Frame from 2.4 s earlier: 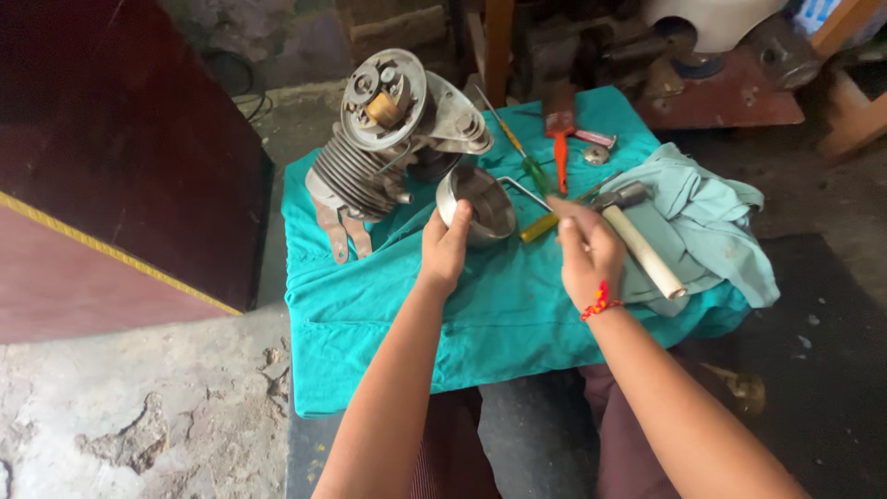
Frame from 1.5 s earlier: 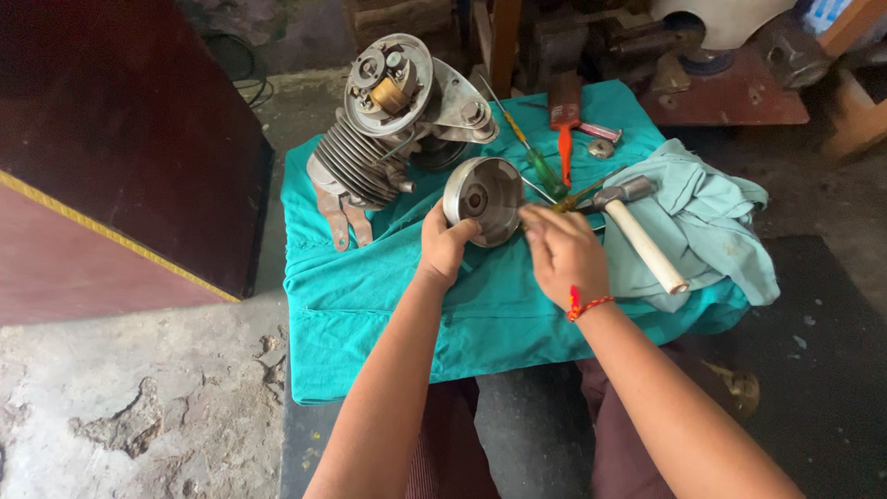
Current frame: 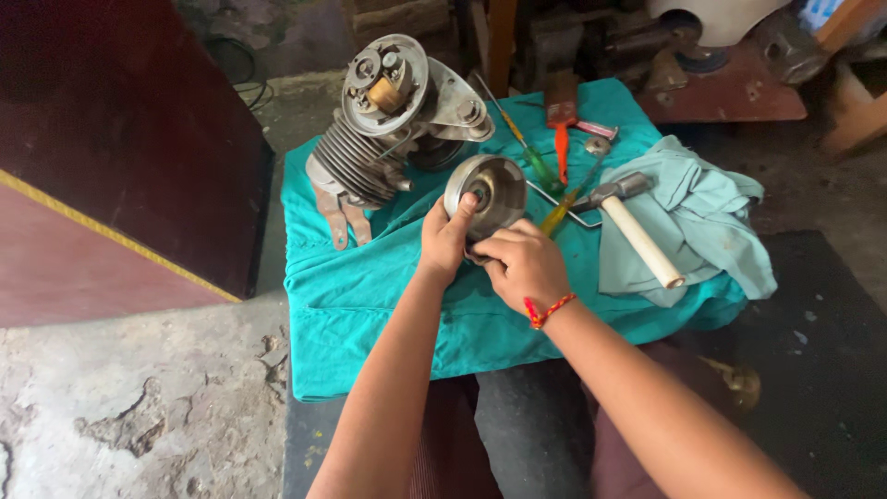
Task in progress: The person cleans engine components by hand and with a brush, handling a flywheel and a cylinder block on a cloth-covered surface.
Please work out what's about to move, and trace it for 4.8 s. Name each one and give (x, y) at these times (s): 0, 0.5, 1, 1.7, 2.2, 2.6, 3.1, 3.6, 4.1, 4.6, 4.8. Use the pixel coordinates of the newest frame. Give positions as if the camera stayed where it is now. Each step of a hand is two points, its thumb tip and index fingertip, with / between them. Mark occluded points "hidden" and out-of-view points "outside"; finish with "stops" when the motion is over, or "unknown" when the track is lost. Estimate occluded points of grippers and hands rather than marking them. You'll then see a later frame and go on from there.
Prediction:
round metal flywheel: (485, 197) (485, 201) (488, 199) (488, 201) (491, 204) (487, 201) (484, 197) (488, 198) (506, 203) stops
brown piece of sandpaper: (481, 251) (542, 155) (536, 169) (528, 193) (553, 187) (533, 208) (565, 211) (571, 200) (486, 242) (491, 176) (500, 187)
left hand: (468, 198)/(472, 196) (471, 200)/(473, 194) (480, 202)/(477, 191) (483, 205)/(476, 193) (486, 208)/(480, 194) (482, 203)/(478, 201) (483, 211)/(477, 199) (508, 237)/(483, 200) (508, 247)/(493, 214) (521, 253)/(495, 215) (514, 248)/(493, 218)
right hand: (481, 259)/(475, 253) (529, 168)/(548, 151) (522, 175)/(532, 176) (517, 198)/(530, 201) (543, 186)/(555, 170) (526, 210)/(533, 213) (558, 207)/(566, 205) (561, 204)/(571, 202) (490, 277)/(484, 232) (494, 203)/(489, 159) (477, 264)/(499, 192)

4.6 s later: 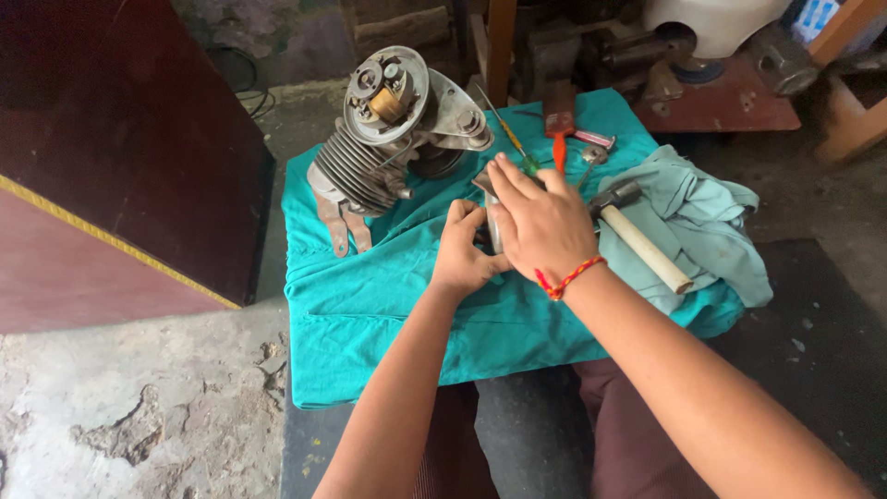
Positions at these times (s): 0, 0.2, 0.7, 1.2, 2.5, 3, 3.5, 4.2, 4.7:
brown piece of sandpaper: (492, 184) (501, 195) (474, 176) (503, 196) hidden hidden hidden hidden hidden
left hand: (521, 261)/(495, 222) (514, 255)/(492, 225) (506, 241)/(493, 230) (517, 256)/(494, 229) (483, 225)/(465, 214) (485, 224)/(465, 204) (487, 226)/(468, 214) (492, 227)/(463, 220) (493, 228)/(464, 222)
right hand: (495, 211)/(490, 167) (478, 271)/(500, 200) (456, 211)/(482, 154) (506, 207)/(508, 173) (472, 210)/(491, 169) (470, 257)/(462, 213) (479, 219)/(474, 200) (504, 178)/(499, 171) (497, 183)/(493, 169)

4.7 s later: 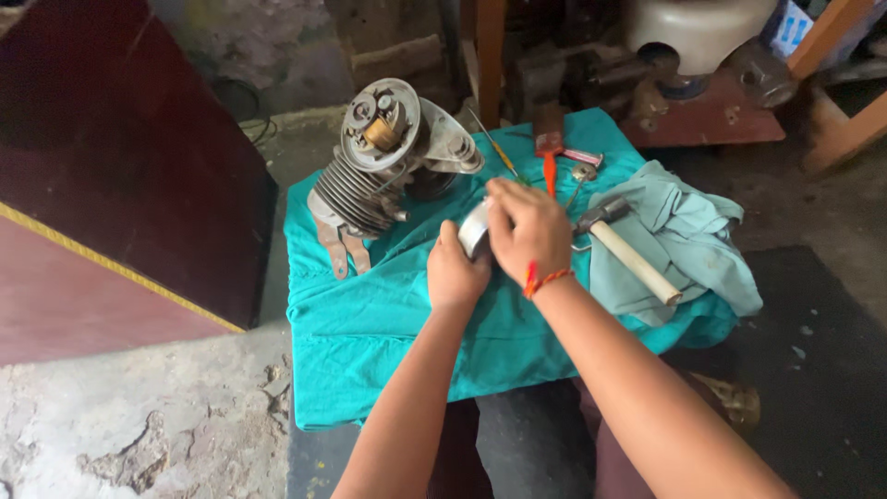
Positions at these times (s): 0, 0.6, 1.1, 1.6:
left hand: (486, 245)/(459, 241) (482, 245)/(462, 239) (484, 249)/(459, 244) (490, 248)/(474, 211)
right hand: (485, 203)/(481, 191) (469, 257)/(461, 224) (476, 236)/(490, 195) (468, 264)/(472, 214)

